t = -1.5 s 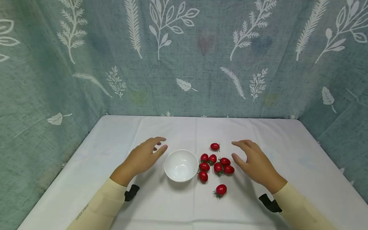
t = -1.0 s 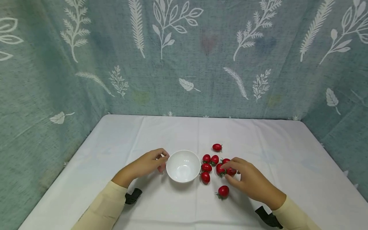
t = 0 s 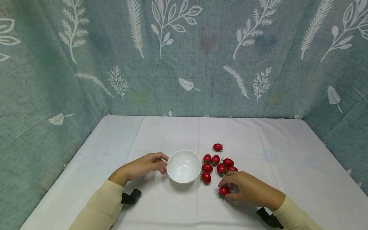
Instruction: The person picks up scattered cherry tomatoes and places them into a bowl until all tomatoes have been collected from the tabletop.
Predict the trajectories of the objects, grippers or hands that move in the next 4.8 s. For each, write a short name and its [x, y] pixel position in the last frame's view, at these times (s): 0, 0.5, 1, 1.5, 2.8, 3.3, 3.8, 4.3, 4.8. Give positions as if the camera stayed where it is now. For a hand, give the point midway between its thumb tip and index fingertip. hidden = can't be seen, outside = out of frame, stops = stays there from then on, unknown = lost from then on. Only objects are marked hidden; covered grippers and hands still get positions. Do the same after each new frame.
red cherry tomato: [224, 190] [224, 187] [219, 179] [208, 170] [189, 166] [188, 168] stops
right hand: [214, 193] [215, 189] [210, 181] [200, 172] [181, 167] [179, 168] [179, 168] [186, 164] [200, 163]

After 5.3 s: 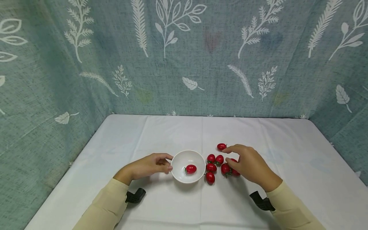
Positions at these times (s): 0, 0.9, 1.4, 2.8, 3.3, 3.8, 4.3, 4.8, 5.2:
red cherry tomato: [232, 162] [233, 163] [233, 160] [226, 155] [211, 159] [199, 163] [194, 164] [192, 166] [192, 167]
right hand: [218, 157] [224, 161] [224, 161] [217, 156] [203, 159] [191, 164] [185, 164] [183, 167] [183, 168]

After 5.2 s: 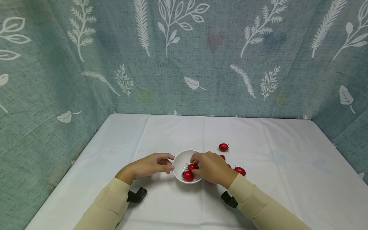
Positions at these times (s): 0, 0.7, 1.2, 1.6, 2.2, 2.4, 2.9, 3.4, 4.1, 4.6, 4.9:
right hand: [185, 168] [184, 169] [191, 166] [203, 160] [214, 153] [215, 151] [216, 149] [216, 149] stops

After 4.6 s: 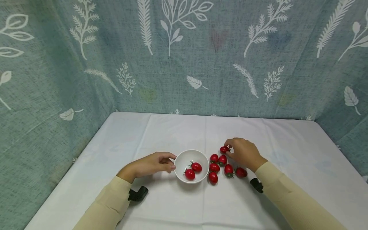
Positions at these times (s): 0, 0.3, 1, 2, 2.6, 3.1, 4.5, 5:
red cherry tomato: [225, 149] [224, 150] [225, 147] [207, 152] [197, 162] [195, 165] [194, 169] [195, 169]
right hand: [219, 152] [217, 152] [217, 150] [200, 154] [189, 163] [187, 165] [187, 170] [187, 170]

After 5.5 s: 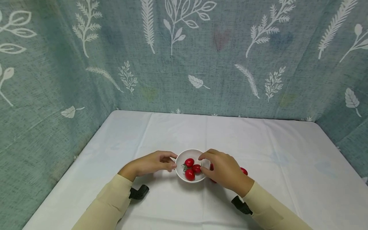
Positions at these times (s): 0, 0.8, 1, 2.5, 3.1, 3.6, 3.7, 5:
red cherry tomato: hidden [223, 159] [223, 159] [223, 158] [220, 155] [208, 157] [203, 159] [193, 163]
right hand: [194, 165] [210, 157] [211, 157] [213, 158] [210, 156] [198, 158] [193, 160] [184, 166]

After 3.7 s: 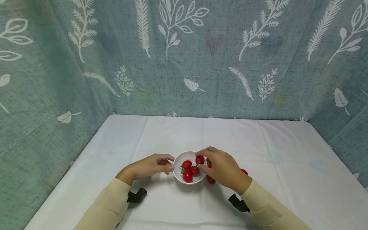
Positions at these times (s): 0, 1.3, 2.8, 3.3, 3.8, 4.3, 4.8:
red cherry tomato: [200, 160] [190, 165] stops
right hand: [190, 161] [181, 167] [200, 167] [216, 170] [229, 172] [232, 174] [233, 174]

